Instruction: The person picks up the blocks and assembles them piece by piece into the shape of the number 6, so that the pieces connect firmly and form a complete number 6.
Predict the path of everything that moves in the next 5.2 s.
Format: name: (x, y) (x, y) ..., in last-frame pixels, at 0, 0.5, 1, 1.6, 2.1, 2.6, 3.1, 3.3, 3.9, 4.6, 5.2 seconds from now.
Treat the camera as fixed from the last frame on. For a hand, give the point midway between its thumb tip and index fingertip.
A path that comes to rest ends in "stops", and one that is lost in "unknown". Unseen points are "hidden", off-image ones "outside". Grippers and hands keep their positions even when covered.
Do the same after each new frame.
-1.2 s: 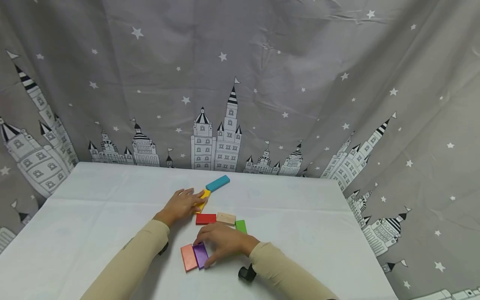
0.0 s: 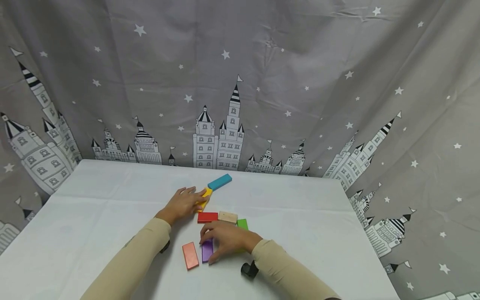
right hand: (195, 253) (198, 251) (196, 256) (196, 253) (194, 251) (194, 251) (195, 249) (196, 248) (196, 249) (183, 258) (181, 263)

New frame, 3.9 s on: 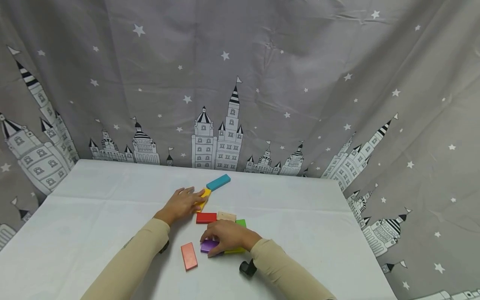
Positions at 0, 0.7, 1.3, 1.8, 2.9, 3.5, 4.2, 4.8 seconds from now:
salmon orange block: (189, 257) (190, 258) (189, 261) (189, 262) (186, 250) (185, 247) (186, 242) (188, 244)
right hand: (195, 249) (182, 258) (180, 263) (179, 264) (176, 252) (174, 248) (172, 242) (175, 248)

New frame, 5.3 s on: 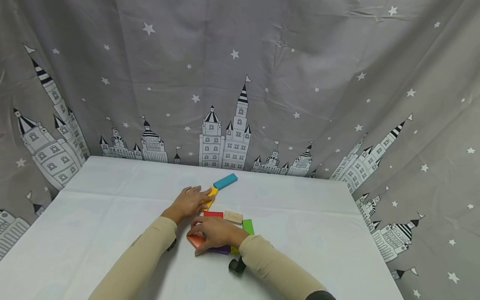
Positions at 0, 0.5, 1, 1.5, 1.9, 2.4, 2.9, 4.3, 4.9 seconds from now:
left hand: (203, 202) (203, 202) (202, 202) (202, 201) (202, 202) (202, 201) (195, 215) (190, 241) (188, 239)
right hand: (183, 245) (185, 243) (205, 241) (207, 245) stops

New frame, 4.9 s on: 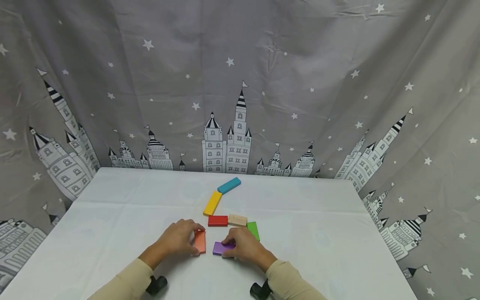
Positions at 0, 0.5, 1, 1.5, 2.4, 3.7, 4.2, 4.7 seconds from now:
salmon orange block: (199, 242) (198, 240) (198, 240) (198, 238) (198, 228) (201, 222) stops
left hand: (194, 242) (190, 242) (191, 238) (193, 239) (193, 229) (196, 222) stops

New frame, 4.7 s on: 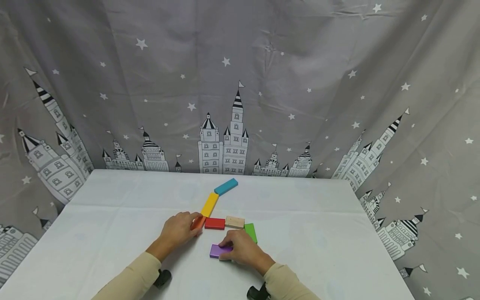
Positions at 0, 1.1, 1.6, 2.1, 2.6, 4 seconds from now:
purple block: (219, 251) (219, 251) (219, 251) (220, 251) (218, 251) (204, 251)
right hand: (210, 252) (210, 251) (210, 251) (213, 253) (210, 254) (192, 255)

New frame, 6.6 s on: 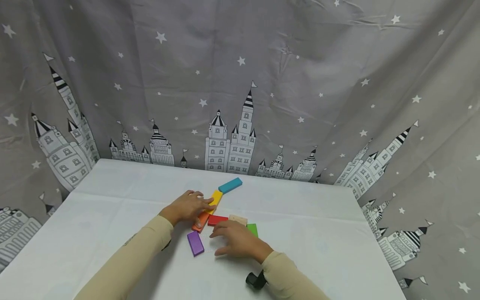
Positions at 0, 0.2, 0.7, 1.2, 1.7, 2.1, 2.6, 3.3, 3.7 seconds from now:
lemon yellow block: (242, 253) (242, 253) (245, 250) (243, 250) (233, 254) (225, 255) (217, 258) (211, 259) (209, 258)
right hand: (204, 246) (216, 246) (234, 251) (233, 252) (224, 254) (215, 256) (206, 258) (202, 259) (201, 259)

